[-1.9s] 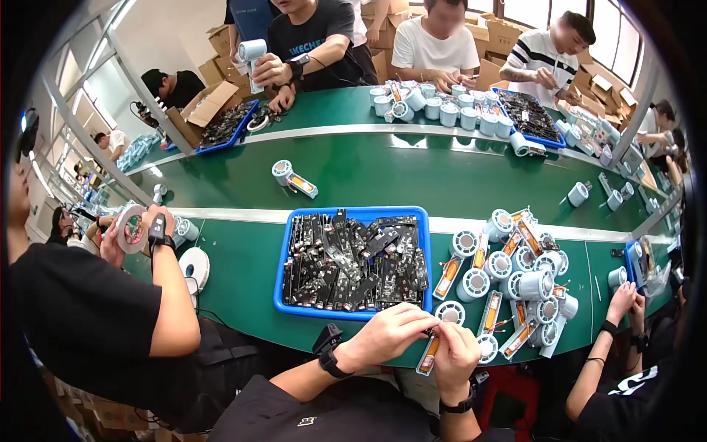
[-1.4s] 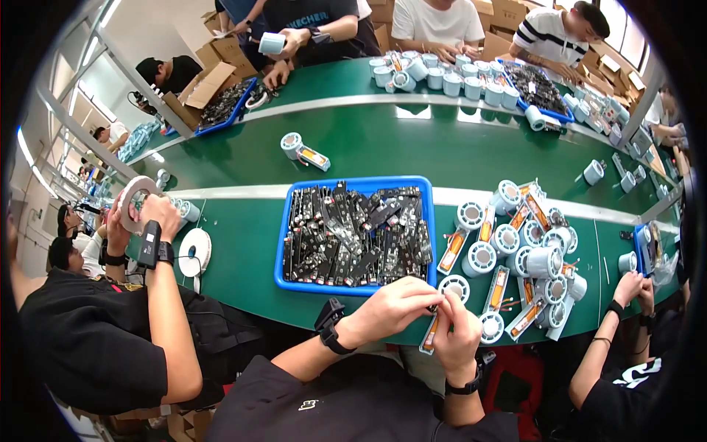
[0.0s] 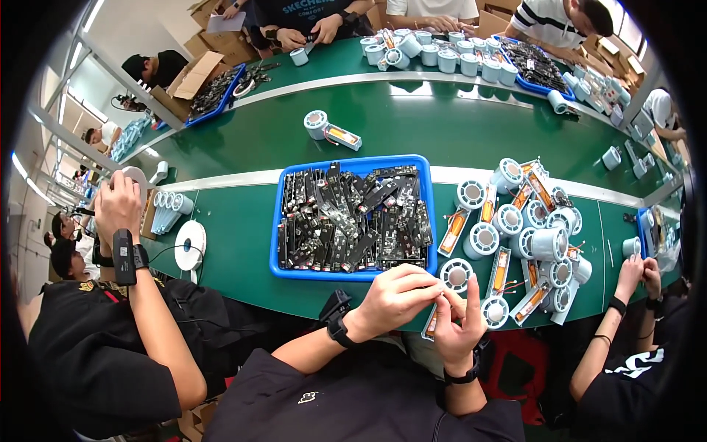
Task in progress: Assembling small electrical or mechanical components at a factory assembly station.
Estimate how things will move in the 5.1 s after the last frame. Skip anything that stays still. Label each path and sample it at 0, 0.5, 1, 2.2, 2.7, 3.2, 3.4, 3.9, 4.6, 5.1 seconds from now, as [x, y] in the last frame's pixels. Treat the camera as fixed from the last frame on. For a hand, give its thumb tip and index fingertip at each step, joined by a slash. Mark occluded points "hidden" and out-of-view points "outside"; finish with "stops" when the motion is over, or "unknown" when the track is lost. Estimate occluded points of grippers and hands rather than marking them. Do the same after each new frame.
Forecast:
left hand: [433, 299]/[440, 288] [427, 300]/[435, 289] [424, 298]/[433, 289] [425, 301]/[433, 289] [424, 303]/[433, 294] [415, 299]/[428, 288] [414, 298]/[427, 286] [421, 298]/[432, 286] [412, 292]/[420, 287] [407, 280]/[417, 276]
right hand: [440, 299]/[473, 272] [438, 297]/[475, 270] [430, 300]/[437, 284] [440, 294]/[440, 291] [438, 299]/[437, 290] [432, 309]/[432, 297] [440, 302]/[443, 294] [436, 296]/[435, 285] [420, 297]/[420, 285] [422, 286]/[420, 273]

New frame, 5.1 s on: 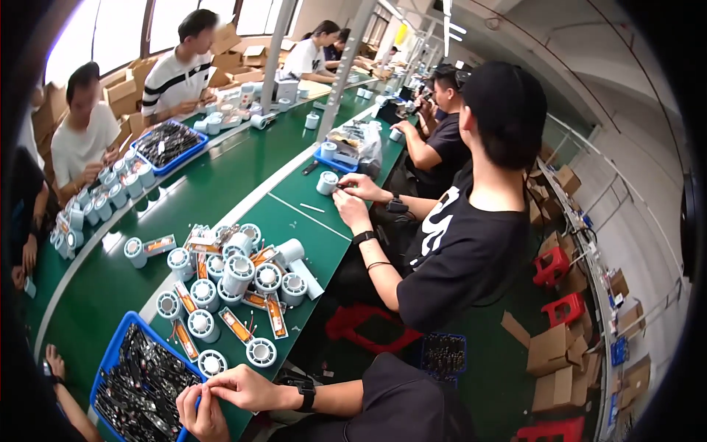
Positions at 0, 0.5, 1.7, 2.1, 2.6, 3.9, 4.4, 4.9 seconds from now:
left hand: [208, 396]/[206, 388] [205, 384]/[200, 375] [200, 386]/[190, 375] [218, 403]/[215, 394] [238, 407]/[222, 391] [213, 398]/[213, 392] [212, 388]/[212, 382] [235, 394]/[228, 393]
right hand: [215, 390]/[205, 385] [204, 381]/[199, 375] [212, 379]/[211, 372] [224, 390]/[224, 388] [237, 391]/[229, 388] [220, 387]/[219, 378] [220, 385]/[220, 377] [245, 407]/[231, 370]

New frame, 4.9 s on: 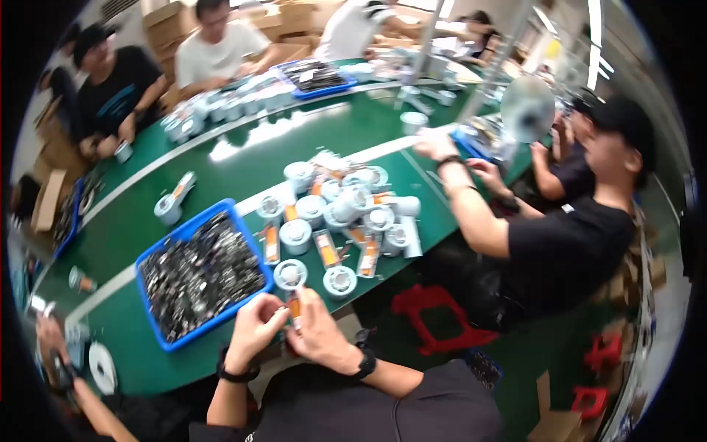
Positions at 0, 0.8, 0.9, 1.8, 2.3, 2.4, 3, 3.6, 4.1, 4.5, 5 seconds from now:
light blue handheld fan body: [292, 284] [238, 327] [237, 329] [254, 323] [248, 326] [248, 324] [245, 321] [245, 327] [245, 329] [245, 322] [177, 201]
narrow black circuit board: hidden [297, 334] [294, 331] [281, 312] [281, 317] [280, 316] [280, 318] [284, 319] [280, 325] [281, 322] [197, 189]
left hand: [287, 312]/[280, 309] [288, 336]/[289, 319] [288, 334]/[287, 316] [273, 326]/[267, 322] [266, 331]/[260, 327] [266, 332]/[261, 326] [267, 334]/[264, 326] [261, 343]/[262, 332] [263, 342]/[263, 336] [262, 343]/[261, 338] [183, 210]/[184, 207]
right hand: [288, 328]/[297, 288] [294, 329]/[279, 313] [295, 334]/[282, 318] [287, 313]/[281, 303] [284, 324]/[272, 311] [284, 324]/[271, 310] [282, 329]/[270, 310] [284, 328]/[279, 315] [291, 328]/[281, 313] [290, 318]/[283, 306] [297, 315]/[291, 315]

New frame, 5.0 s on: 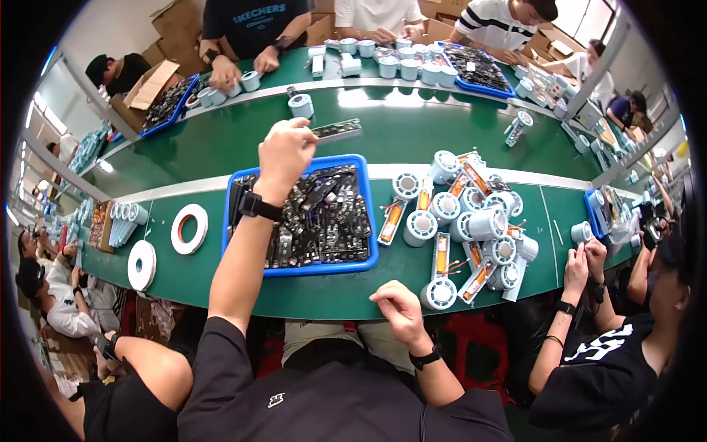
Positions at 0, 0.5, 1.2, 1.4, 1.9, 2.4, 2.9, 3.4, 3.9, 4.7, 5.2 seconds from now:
light blue handheld fan body: [313, 135] [335, 123] [342, 128] stops
light blue handheld fan body: [440, 282] [440, 282] [428, 320] [419, 296] [404, 283] [408, 279] [410, 273] stops
narrow black circuit board: hidden hidden hidden hidden hidden [345, 228] [386, 285] [383, 286] [369, 289] [379, 305] [377, 307]
left hand: [313, 145]/[314, 142] [329, 138]/[332, 135] [430, 315]/[444, 301] [415, 305]/[415, 274] [346, 230]/[331, 217] [355, 237]/[348, 215] [394, 287]/[405, 265] [391, 294]/[401, 276] [377, 295]/[389, 276] [387, 311]/[399, 295] [386, 309]/[398, 292]
right hand: [380, 298]/[376, 296] [372, 301]/[366, 300] [388, 363]/[391, 359] [402, 328]/[407, 321] [402, 290]/[412, 290] [412, 290]/[415, 295] [393, 302]/[397, 291] [404, 303]/[415, 298] [395, 301]/[403, 296] stops

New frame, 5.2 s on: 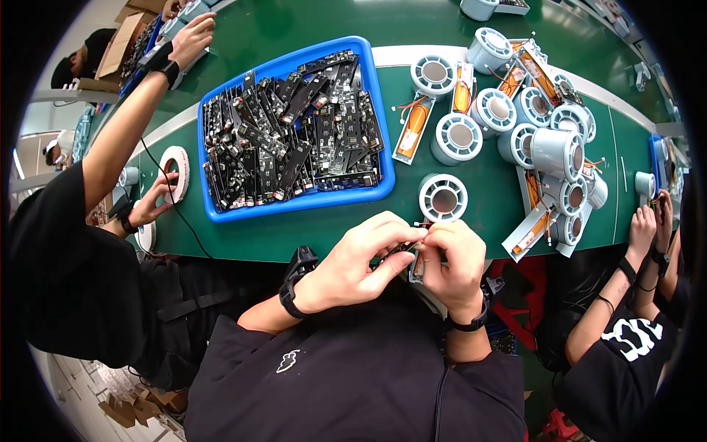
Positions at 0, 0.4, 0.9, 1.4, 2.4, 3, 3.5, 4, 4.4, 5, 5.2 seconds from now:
narrow black circuit board: [393, 253] [397, 260] [395, 227] [397, 231] [410, 242] [394, 232] [379, 224] [412, 242] stops
left hand: [405, 254]/[422, 233] [410, 261]/[427, 248] [397, 233]/[409, 220] [400, 240]/[409, 226] [406, 253]/[421, 231] [417, 252]/[423, 240] [401, 248]/[411, 237] [412, 253]/[421, 228] [413, 256]/[427, 228] [420, 255]/[433, 226] [419, 252]/[432, 225]
right hand: [416, 240]/[427, 240] [417, 242]/[446, 245] [406, 251]/[406, 240] [411, 248]/[406, 241] [426, 243]/[425, 235] [422, 245]/[421, 237] [435, 233]/[428, 221] [437, 245]/[436, 236] [434, 238]/[434, 229] stops

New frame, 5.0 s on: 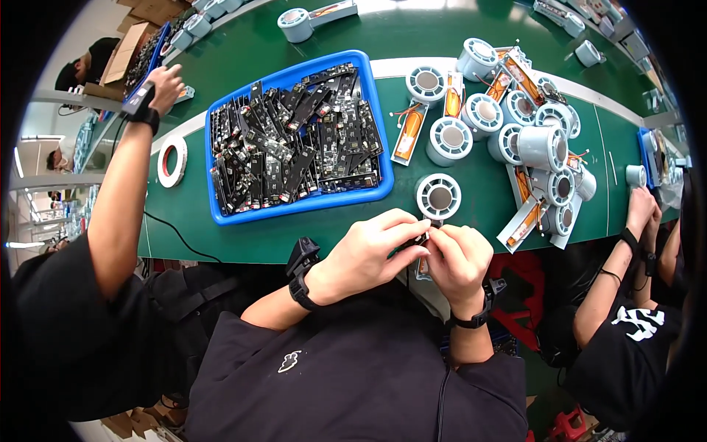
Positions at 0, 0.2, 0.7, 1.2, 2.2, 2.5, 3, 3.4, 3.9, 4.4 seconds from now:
light blue handheld fan body: [436, 212] [436, 212] [436, 212] [436, 212] [436, 212] [438, 219] [437, 234] [443, 232] [442, 239] [437, 244]
narrow black circuit board: [414, 241] [415, 240] [411, 240] [408, 240] [407, 251] [453, 250] [455, 248] [458, 236] stops
left hand: [420, 253]/[431, 224] [419, 250]/[430, 223] [410, 250]/[425, 229] [409, 250]/[422, 230] [411, 249]/[417, 231] [425, 228]/[444, 209] [430, 237]/[442, 233] [437, 236]/[447, 226] stops
right hand: [430, 238]/[431, 229] [429, 236]/[432, 231] [427, 237]/[434, 230] [425, 234]/[433, 231] [434, 255]/[447, 249] [437, 255]/[449, 248] [451, 250]/[461, 245] [464, 245]/[467, 230] [457, 239]/[454, 222] [457, 240]/[455, 227]

